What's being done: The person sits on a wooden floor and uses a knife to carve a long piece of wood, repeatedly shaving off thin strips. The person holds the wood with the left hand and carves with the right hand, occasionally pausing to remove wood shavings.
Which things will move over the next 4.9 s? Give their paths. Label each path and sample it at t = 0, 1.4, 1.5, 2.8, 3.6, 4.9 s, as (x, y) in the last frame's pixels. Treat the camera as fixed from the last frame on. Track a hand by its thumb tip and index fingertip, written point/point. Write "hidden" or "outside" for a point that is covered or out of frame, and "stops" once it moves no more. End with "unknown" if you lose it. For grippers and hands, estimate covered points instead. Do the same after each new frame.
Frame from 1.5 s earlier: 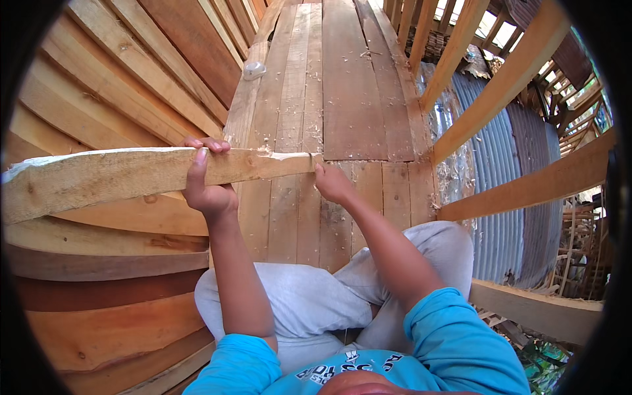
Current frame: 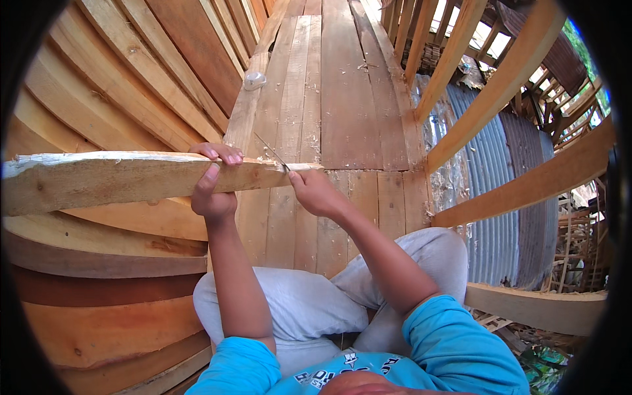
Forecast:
long wooden plank: (163, 175) (161, 173) (161, 174) (150, 176) (160, 168) (153, 166)
carving knife: (282, 165) (304, 169) (298, 167) (284, 165) (318, 163) (326, 165)
left hand: (214, 174)/(212, 157) (216, 169)/(214, 152) (216, 169)/(214, 153) (217, 172)/(213, 156) (220, 170)/(218, 154) (224, 166)/(222, 151)
right hand: (292, 172)/(303, 189) (310, 172)/(315, 187) (305, 173)/(311, 187) (297, 173)/(307, 190) (316, 173)/(321, 189) (320, 169)/(327, 186)

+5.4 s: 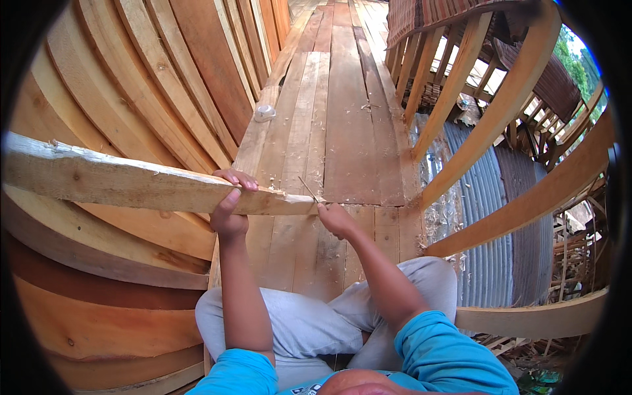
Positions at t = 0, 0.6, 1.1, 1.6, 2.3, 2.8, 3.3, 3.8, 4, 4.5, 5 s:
long wooden plank: (168, 189) (172, 191) (178, 183) (179, 190) (191, 182) (191, 183) (162, 176) (168, 180) stops
carving knife: (314, 197) (296, 195) (319, 194) (321, 204) (315, 198) (287, 193) (282, 194) (277, 196) (296, 193) (295, 197) (305, 194)
left hand: (235, 197)/(233, 183) (237, 193)/(234, 179) (240, 190)/(237, 177) (237, 193)/(235, 178) (235, 179)/(228, 165) (235, 178)/(224, 165) stops
right hand: (317, 205)/(322, 224) (308, 204)/(310, 218) (318, 203)/(321, 219) (320, 207)/(325, 219) (315, 205)/(316, 221) (296, 203)/(299, 218) (292, 208)/(296, 218) (290, 203)/(291, 217) (303, 201)/(304, 215) (301, 203)/(302, 215) (306, 201)/(307, 214)

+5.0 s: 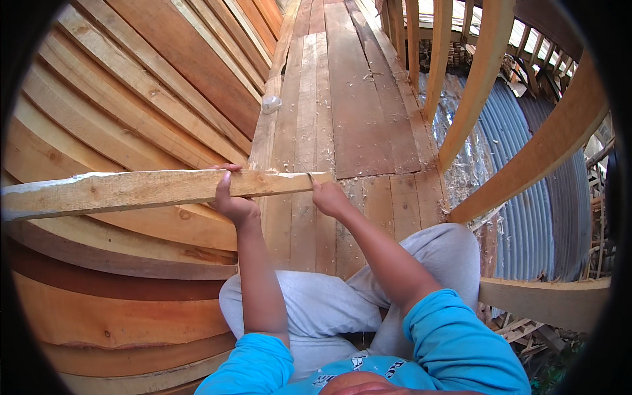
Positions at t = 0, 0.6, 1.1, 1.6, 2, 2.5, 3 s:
carving knife: (310, 178) (289, 182) (312, 174) (311, 177) (314, 176) (305, 182) (296, 182)

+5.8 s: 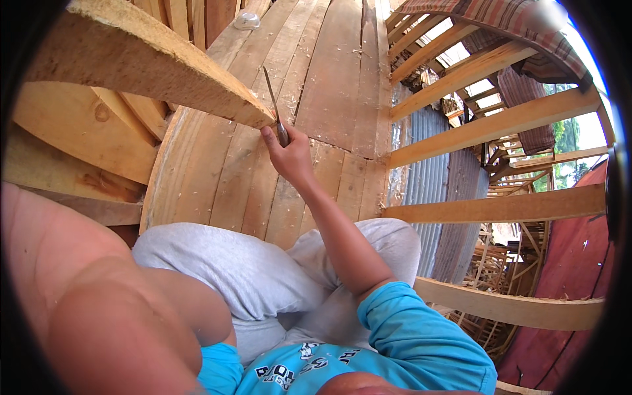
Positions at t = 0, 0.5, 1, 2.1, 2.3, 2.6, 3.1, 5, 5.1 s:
long wooden plank: (158, 61) (158, 61) (158, 61) (131, 72) (134, 73) (140, 80) (137, 70) (134, 105) (132, 104)
carving knife: (278, 118) (278, 119) (275, 117) (265, 112) (263, 116) (265, 115) (272, 121) (258, 127) (256, 126)
right hand: (262, 131)/(275, 118) (261, 130)/(275, 117) (263, 131)/(273, 118) (270, 129)/(277, 126) (269, 131)/(270, 129) (267, 130)/(261, 137) (274, 134)/(270, 153) (265, 136)/(264, 156) (265, 135)/(263, 155)

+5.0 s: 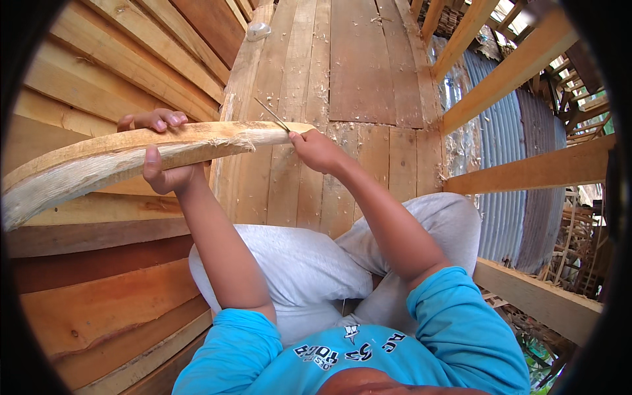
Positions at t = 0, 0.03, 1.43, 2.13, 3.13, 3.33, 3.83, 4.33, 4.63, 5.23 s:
long wooden plank: (163, 148) (162, 148) (157, 147) (155, 144) (146, 144) (148, 138) (148, 142) (158, 143) (155, 142) (137, 148)
carving knife: (284, 127) (283, 126) (261, 131) (280, 127) (262, 129) (317, 132) (310, 130) (288, 129) (305, 128) (292, 128)
left hand: (152, 151)/(134, 119) (150, 150)/(131, 120) (151, 141)/(140, 118) (151, 140)/(141, 118) (155, 136)/(145, 114) (156, 134)/(146, 110) (152, 128)/(145, 115) (148, 122)/(144, 121) (150, 122)/(145, 122) (154, 124)/(148, 123)
right hand: (292, 133)/(301, 151) (292, 133)/(300, 150) (281, 138)/(292, 158) (290, 138)/(299, 156) (279, 141)/(289, 158) (320, 137)/(325, 159) (312, 135)/(318, 156) (290, 132)/(299, 155) (304, 131)/(311, 150) (299, 134)/(303, 157)

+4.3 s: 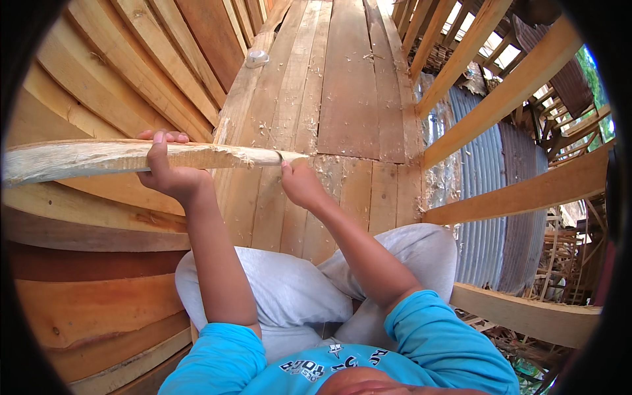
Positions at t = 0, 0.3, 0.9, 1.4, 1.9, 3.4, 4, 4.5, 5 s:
long wooden plank: (163, 156) (161, 155) (142, 158) (124, 153) (119, 139) (149, 148) (141, 156) (141, 153) (145, 150)
carving knife: (280, 158) (296, 158) (284, 158) (304, 157) (303, 162) (294, 156) (264, 150) (279, 155) (289, 154)
left hand: (157, 135)/(152, 132) (158, 135)/(153, 134) (162, 137)/(155, 135) (171, 135)/(159, 134) (175, 131)/(162, 127) (183, 155)/(174, 127) (181, 158)/(170, 135) stops
right hand: (282, 162)/(288, 184) (295, 162)/(299, 180) (290, 164)/(292, 186) (309, 163)/(313, 180) (303, 167)/(307, 177) (298, 166)/(294, 185) (279, 160)/(279, 182) (288, 164)/(288, 183) (292, 160)/(292, 185)

